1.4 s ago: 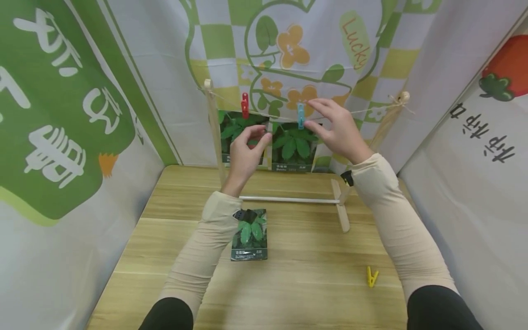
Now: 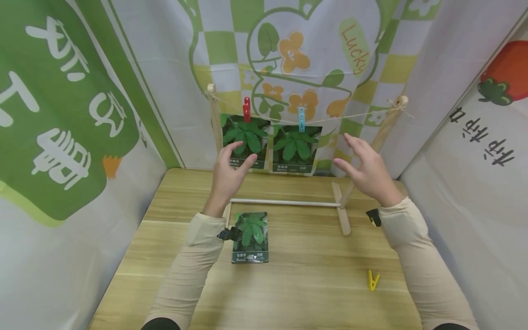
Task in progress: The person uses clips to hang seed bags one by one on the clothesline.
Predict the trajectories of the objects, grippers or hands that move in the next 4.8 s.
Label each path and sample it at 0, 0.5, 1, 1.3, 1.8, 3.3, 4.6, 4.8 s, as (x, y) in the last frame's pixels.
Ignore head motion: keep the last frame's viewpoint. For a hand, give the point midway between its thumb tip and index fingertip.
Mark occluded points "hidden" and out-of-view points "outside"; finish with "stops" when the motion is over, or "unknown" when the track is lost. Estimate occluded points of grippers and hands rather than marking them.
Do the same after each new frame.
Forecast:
yellow clip: (373, 280) (373, 280) (373, 280) (373, 280) (373, 280) (373, 280) (366, 272) hidden
left hand: (243, 149) (236, 160) (235, 172) (234, 179) (238, 191) (239, 217) (238, 226) (238, 227)
right hand: (330, 148) (337, 165) (342, 181) (345, 190) (344, 207) (351, 246) (356, 272) (357, 268)

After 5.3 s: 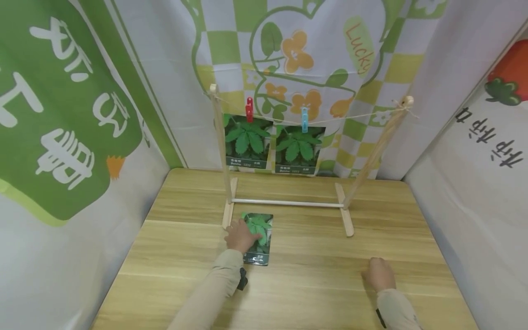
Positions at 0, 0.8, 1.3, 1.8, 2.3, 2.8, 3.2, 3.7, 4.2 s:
green seed bag: (257, 239) (255, 241) (253, 241) (254, 241) (258, 238) (258, 232) (258, 225) (258, 217) (260, 210)
yellow clip: hidden hidden hidden (368, 264) (365, 258) (365, 242) (364, 229) (368, 214) (371, 199)
left hand: (246, 227) (238, 228) (235, 229) (235, 227) (240, 225) (239, 219) (238, 214) (238, 206) (238, 200)
right hand: (356, 269) (355, 271) (357, 269) (354, 263) (351, 254) (351, 239) (352, 227) (356, 211) (360, 196)

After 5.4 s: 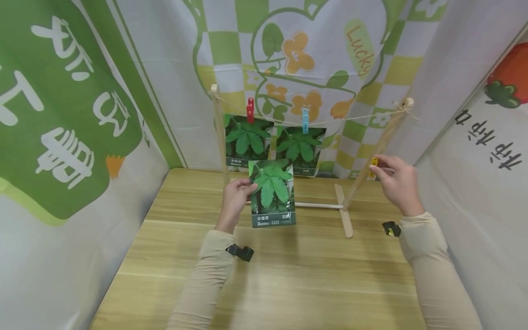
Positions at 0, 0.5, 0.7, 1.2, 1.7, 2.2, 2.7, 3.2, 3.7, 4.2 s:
green seed bag: (272, 193) (284, 191) (292, 190) (309, 189) (329, 180) (348, 167) (355, 160) (351, 157) (348, 152) (348, 151)
yellow clip: (374, 166) (373, 148) (375, 137) (376, 113) (371, 105) (366, 113) (364, 117) stops
left hand: (249, 183) (261, 180) (269, 180) (285, 179) (304, 171) (322, 159) (329, 152) (326, 150) (321, 150) (314, 152)
right hand: (363, 163) (361, 145) (363, 134) (369, 106) (363, 96) (358, 105) (354, 110) (354, 113) (355, 116) (357, 117)

